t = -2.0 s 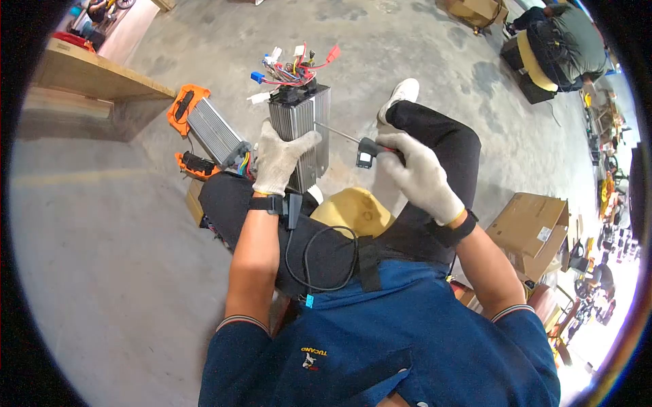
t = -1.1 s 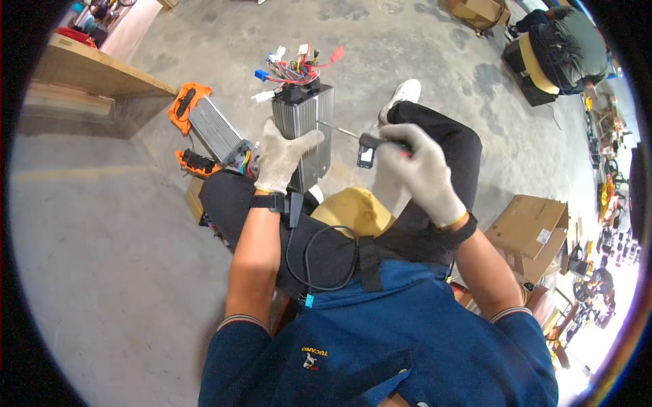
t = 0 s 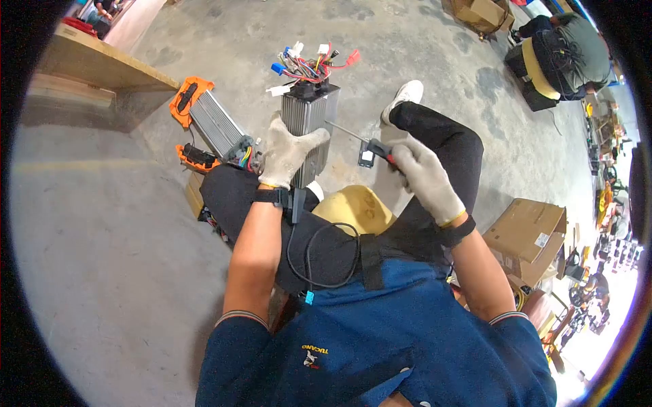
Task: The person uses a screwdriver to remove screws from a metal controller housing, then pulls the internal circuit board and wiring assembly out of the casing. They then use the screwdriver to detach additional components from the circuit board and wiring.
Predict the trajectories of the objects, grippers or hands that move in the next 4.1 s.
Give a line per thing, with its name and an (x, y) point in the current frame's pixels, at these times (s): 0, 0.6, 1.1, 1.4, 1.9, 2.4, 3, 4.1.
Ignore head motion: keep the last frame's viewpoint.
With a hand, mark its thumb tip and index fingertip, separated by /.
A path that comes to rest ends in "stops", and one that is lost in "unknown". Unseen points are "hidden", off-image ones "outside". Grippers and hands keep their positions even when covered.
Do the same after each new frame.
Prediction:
right hand: (395, 150)/(390, 156) (403, 138)/(390, 147) (405, 138)/(402, 135) (403, 143)/(398, 143) (404, 137)/(402, 140) (400, 144)/(402, 142) (399, 149)/(401, 141) (401, 141)/(407, 132)

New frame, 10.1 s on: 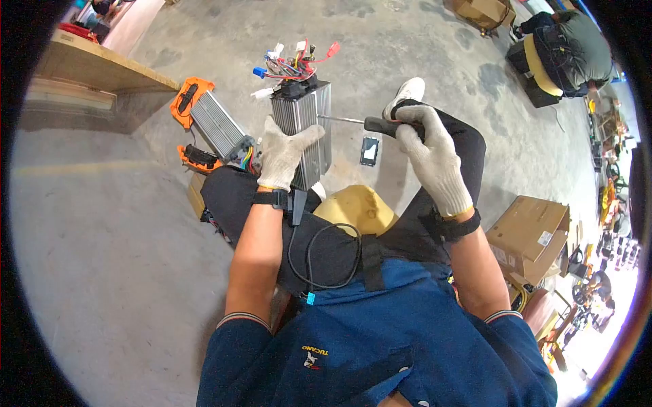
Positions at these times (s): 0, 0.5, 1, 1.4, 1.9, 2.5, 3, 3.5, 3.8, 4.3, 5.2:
finned metal controller with wires: (303, 129) (303, 129) (303, 128) (302, 128) (303, 128) (303, 128) (304, 128) (304, 128) (304, 129) (308, 128) (350, 53)
black and red screwdriver: (373, 124) (373, 125) (373, 128) (373, 128) (374, 130) (389, 134) (383, 132) (391, 132) (398, 131) (395, 125) (386, 171)
left hand: (321, 129)/(294, 118) (318, 130)/(291, 119) (320, 130)/(291, 119) (319, 129)/(291, 119) (316, 130)/(294, 118) (315, 128)/(294, 117) (317, 130)/(297, 119) (314, 129)/(297, 119) (315, 129)/(294, 118) (323, 133)/(299, 119) (395, 77)/(323, 39)
right hand: (398, 131)/(403, 115) (402, 126)/(405, 111) (402, 132)/(402, 124) (402, 137)/(397, 132) (403, 144)/(399, 130) (416, 143)/(412, 130) (413, 137)/(406, 129) (416, 136)/(414, 131) (424, 133)/(421, 132) (411, 133)/(396, 129) (404, 134)/(363, 133)

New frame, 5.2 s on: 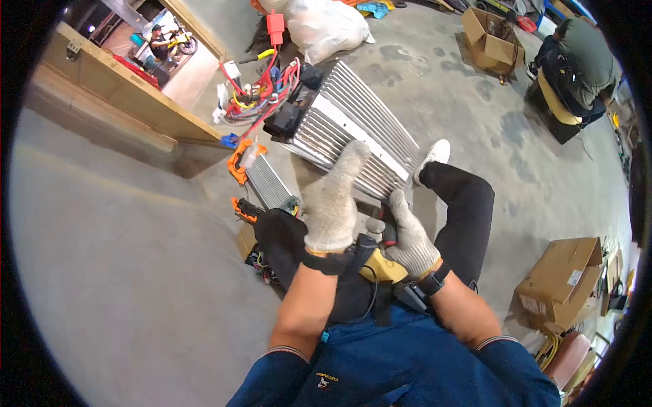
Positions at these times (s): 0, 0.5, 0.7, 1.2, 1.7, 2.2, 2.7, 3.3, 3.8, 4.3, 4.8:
finned metal controller with wires: (348, 132) (401, 132) (411, 141) (419, 167) (410, 187) (392, 201) (378, 204) (360, 196) (347, 188) (306, 158) (303, 170)
black and red screwdriver: (388, 219) hidden hidden hidden hidden (431, 195) (399, 141) (374, 128) (380, 124) (446, 172) (396, 214)
left hand: (364, 148)/(325, 126) (426, 194)/(411, 156) (423, 219)/(423, 194) (377, 222)/(398, 200) (384, 244)/(381, 184) (338, 208)/(372, 227) (380, 223)/(383, 208) (350, 216)/(359, 203) (342, 208)/(349, 193) (300, 158)/(308, 153) (294, 166)/(304, 162)
right hand: (400, 188)/(372, 191) (454, 163)/(431, 154) (459, 169)/(436, 150) (455, 155)/(415, 142) (436, 177)/(409, 168) (425, 165)/(410, 168) (384, 146)/(377, 150) (357, 137)/(362, 145) (372, 135)/(370, 138) (446, 196)/(440, 177) (413, 226)/(407, 214)

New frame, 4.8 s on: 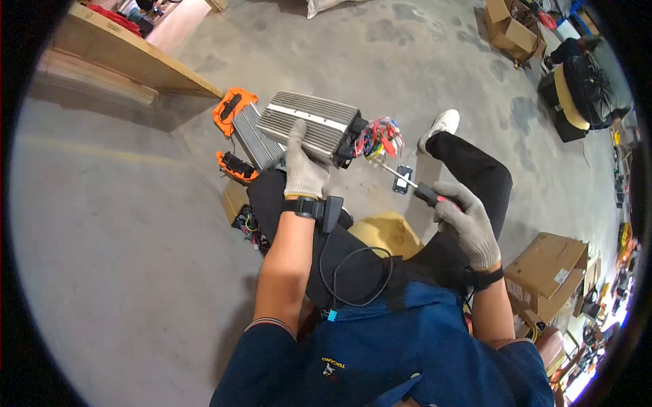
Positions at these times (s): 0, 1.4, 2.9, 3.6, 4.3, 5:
black and red screwdriver: (422, 190) (388, 190) (391, 183) stops
right hand: (440, 208)/(433, 192) (415, 188)/(399, 197) (405, 195)/(408, 180) (413, 187)/(405, 189) (419, 185)/(411, 182) (418, 185)/(410, 181)

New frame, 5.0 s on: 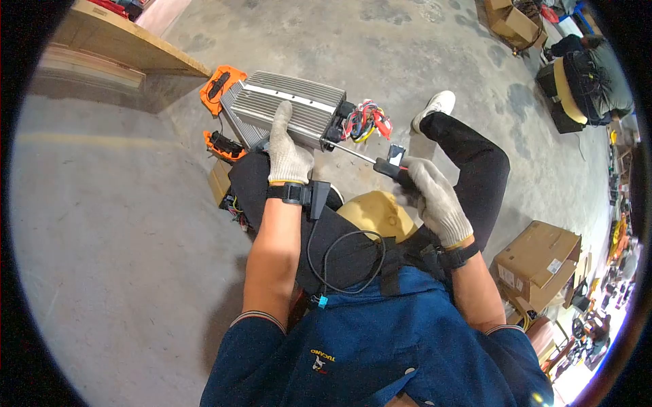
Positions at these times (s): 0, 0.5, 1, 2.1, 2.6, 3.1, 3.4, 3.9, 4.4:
right hand: (411, 169)/(403, 164) (406, 177)/(399, 168) (406, 176)/(396, 174) (411, 174)/(399, 171) (416, 172)/(402, 169) (410, 170)/(398, 169) (414, 171)/(399, 169) (412, 173)/(398, 173) (405, 176)/(394, 175)

